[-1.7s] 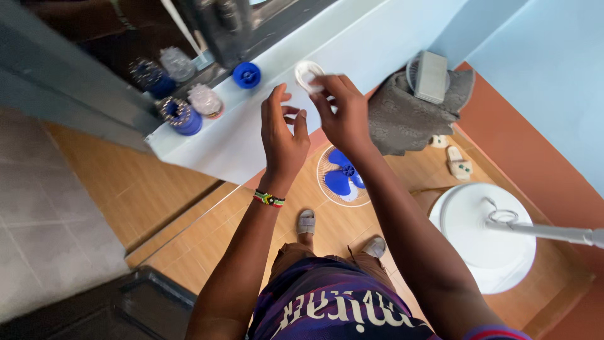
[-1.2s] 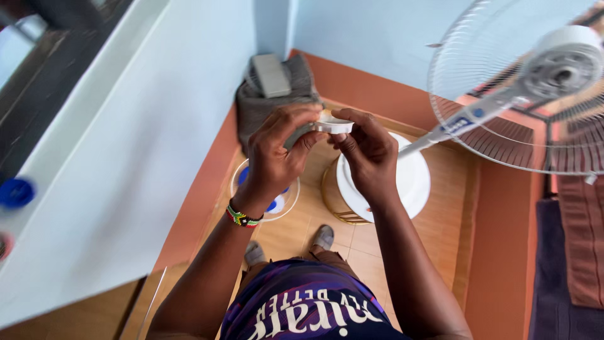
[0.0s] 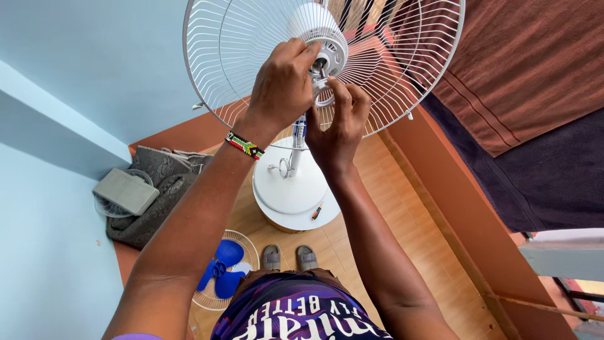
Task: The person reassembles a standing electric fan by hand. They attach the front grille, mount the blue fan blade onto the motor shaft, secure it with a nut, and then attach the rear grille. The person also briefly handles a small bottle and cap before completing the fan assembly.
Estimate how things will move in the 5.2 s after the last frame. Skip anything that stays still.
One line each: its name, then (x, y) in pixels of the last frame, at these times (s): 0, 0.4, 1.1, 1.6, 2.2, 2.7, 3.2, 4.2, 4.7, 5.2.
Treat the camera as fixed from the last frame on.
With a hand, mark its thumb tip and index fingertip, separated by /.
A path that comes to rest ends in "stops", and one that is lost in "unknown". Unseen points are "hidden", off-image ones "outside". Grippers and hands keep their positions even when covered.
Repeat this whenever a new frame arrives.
white plastic lock nut: (323, 91) (322, 91) (323, 71) (321, 64) (324, 69) (325, 69) (325, 69) (321, 69) stops
left hand: (301, 69)/(316, 45) (299, 68)/(314, 41) (299, 66)/(317, 51) (299, 67)/(316, 49) (308, 82)/(316, 48) (310, 81)/(320, 49) (310, 84)/(318, 49) (308, 86)/(316, 46) (321, 87)/(313, 55) (318, 81)/(317, 47)
right hand: (310, 101)/(333, 78) (309, 103)/(330, 81) (318, 84)/(320, 66) (316, 75)/(318, 60) (312, 94)/(335, 76) (348, 87)/(340, 62) (315, 117)/(322, 86) (309, 117)/(327, 80) (339, 73)/(336, 58) (336, 90)/(336, 77)

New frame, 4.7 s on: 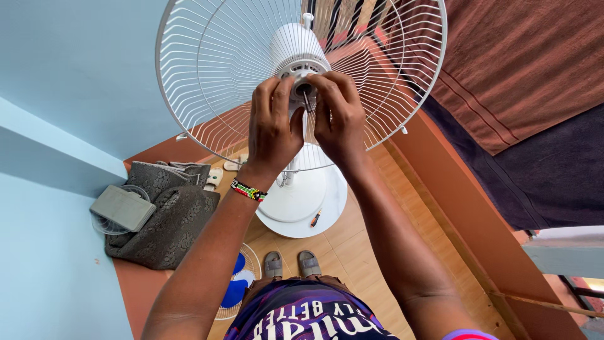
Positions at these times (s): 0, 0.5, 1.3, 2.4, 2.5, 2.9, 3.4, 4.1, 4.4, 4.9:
left hand: (304, 104)/(292, 74) (301, 99)/(295, 67) (304, 104)/(302, 74) (292, 113)/(297, 86) (278, 139)/(269, 125) (261, 147)/(255, 142) (268, 164)/(263, 159) (270, 211)/(272, 210) (205, 314)/(207, 312) outside
right hand: (321, 91)/(316, 77) (320, 107)/(319, 95) (328, 97)/(320, 80) (326, 123)/(329, 108) (325, 145)/(325, 139) (327, 159)/(328, 151) (338, 143)/(336, 141) (302, 203)/(299, 207) (230, 305)/(232, 308) (202, 321)/(202, 319)

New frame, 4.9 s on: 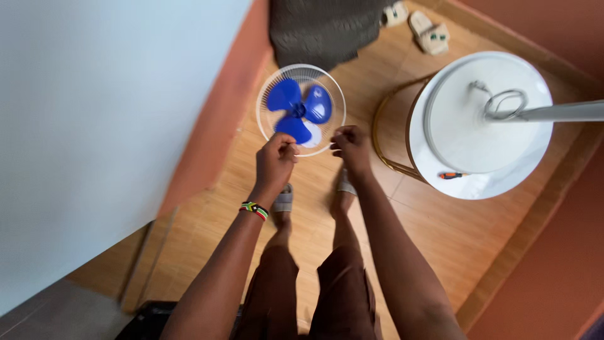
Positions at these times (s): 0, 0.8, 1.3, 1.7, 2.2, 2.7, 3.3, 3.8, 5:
blue three-blade fan propeller: (298, 110) (306, 117) (341, 107) (416, 147) (520, 220) outside outside outside hidden
left hand: (292, 143)/(294, 141) (295, 137)/(290, 127) (362, 135)/(350, 129) (455, 276)/(470, 202) unknown
right hand: (335, 132)/(335, 131) (306, 136)/(307, 132) (329, 191)/(343, 158) (492, 252)/(512, 186) outside outside unknown

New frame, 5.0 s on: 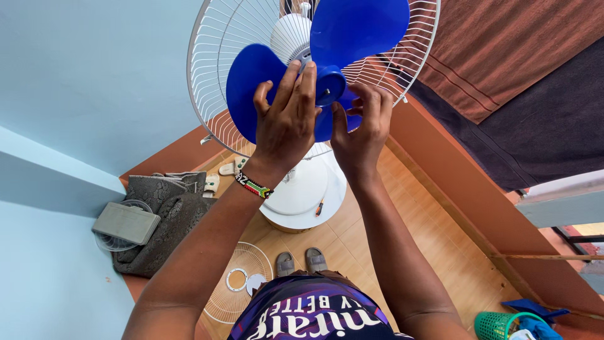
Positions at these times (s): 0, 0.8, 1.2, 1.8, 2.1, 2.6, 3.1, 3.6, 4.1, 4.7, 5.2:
blue three-blade fan propeller: (326, 87) (329, 84) (320, 91) (316, 84) (298, 82) (325, 72) stops
blue blade cap nut: outside outside outside outside outside outside outside outside outside outside (397, 133)
left hand: (317, 102)/(313, 69) (315, 81)/(324, 35) (312, 104)/(286, 75) (314, 90)/(302, 62) (308, 102)/(277, 73) (269, 194)/(257, 182) outside outside outside (302, 270)/(309, 258) (346, 125)/(346, 123)
right hand: (336, 103)/(349, 87) (329, 93)/(334, 89) (324, 96)/(331, 92) (324, 91)/(331, 89) (322, 110)/(329, 107) (283, 209)/(286, 208) outside outside outside (341, 279)/(317, 253) (376, 139)/(378, 119)

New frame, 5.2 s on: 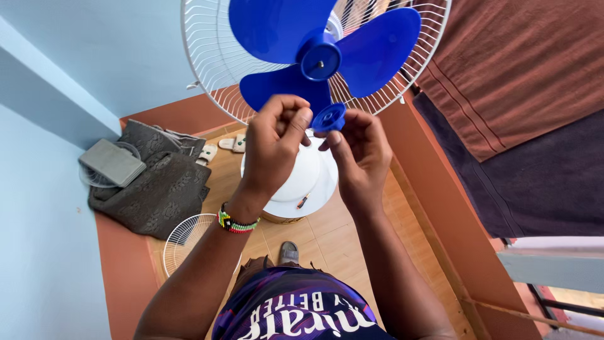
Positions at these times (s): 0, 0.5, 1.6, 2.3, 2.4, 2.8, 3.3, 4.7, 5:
blue blade cap nut: (328, 118) (330, 62) (330, 52) (325, 52) (324, 50) (324, 49) (329, 51) (324, 47) (325, 45)
left hand: (308, 112)/(311, 111) (312, 81)/(319, 62) (332, 73)/(318, 65) (331, 66)/(308, 77) (324, 61)/(308, 82) (309, 65)/(305, 73) (327, 69)/(316, 61) (316, 66)/(311, 46) (321, 62)/(313, 62)
right hand: (332, 133)/(340, 115) (326, 82)/(340, 66) (343, 84)/(354, 61) (338, 88)/(348, 67) (337, 86)/(347, 64) (339, 73)/(352, 40) (350, 83)/(363, 61) (334, 69)/(343, 42) (338, 66)/(350, 44)

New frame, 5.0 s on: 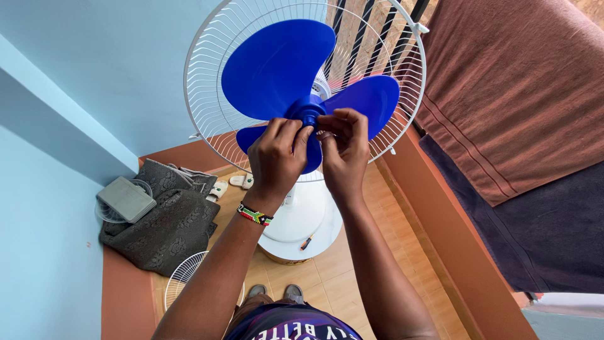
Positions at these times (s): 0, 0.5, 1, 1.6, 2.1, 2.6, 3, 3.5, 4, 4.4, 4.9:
left hand: (308, 127)/(301, 127) (290, 141)/(278, 119) (291, 142)/(285, 111) (292, 141)/(289, 106) (287, 133)/(291, 106) (298, 124)/(307, 100) (284, 163)/(279, 147) (282, 125)/(286, 134) (295, 112)/(290, 118) (307, 107)/(298, 105) (306, 109)/(303, 101)
right hand: (325, 131)/(335, 111) (303, 127)/(321, 117) (307, 136)/(319, 124) (307, 140)/(298, 125) (299, 125)/(318, 123) (307, 133)/(316, 124) (300, 130)/(320, 123) (300, 125)/(319, 128) (302, 131)/(317, 131) (300, 134)/(313, 133) (299, 138)/(310, 127)

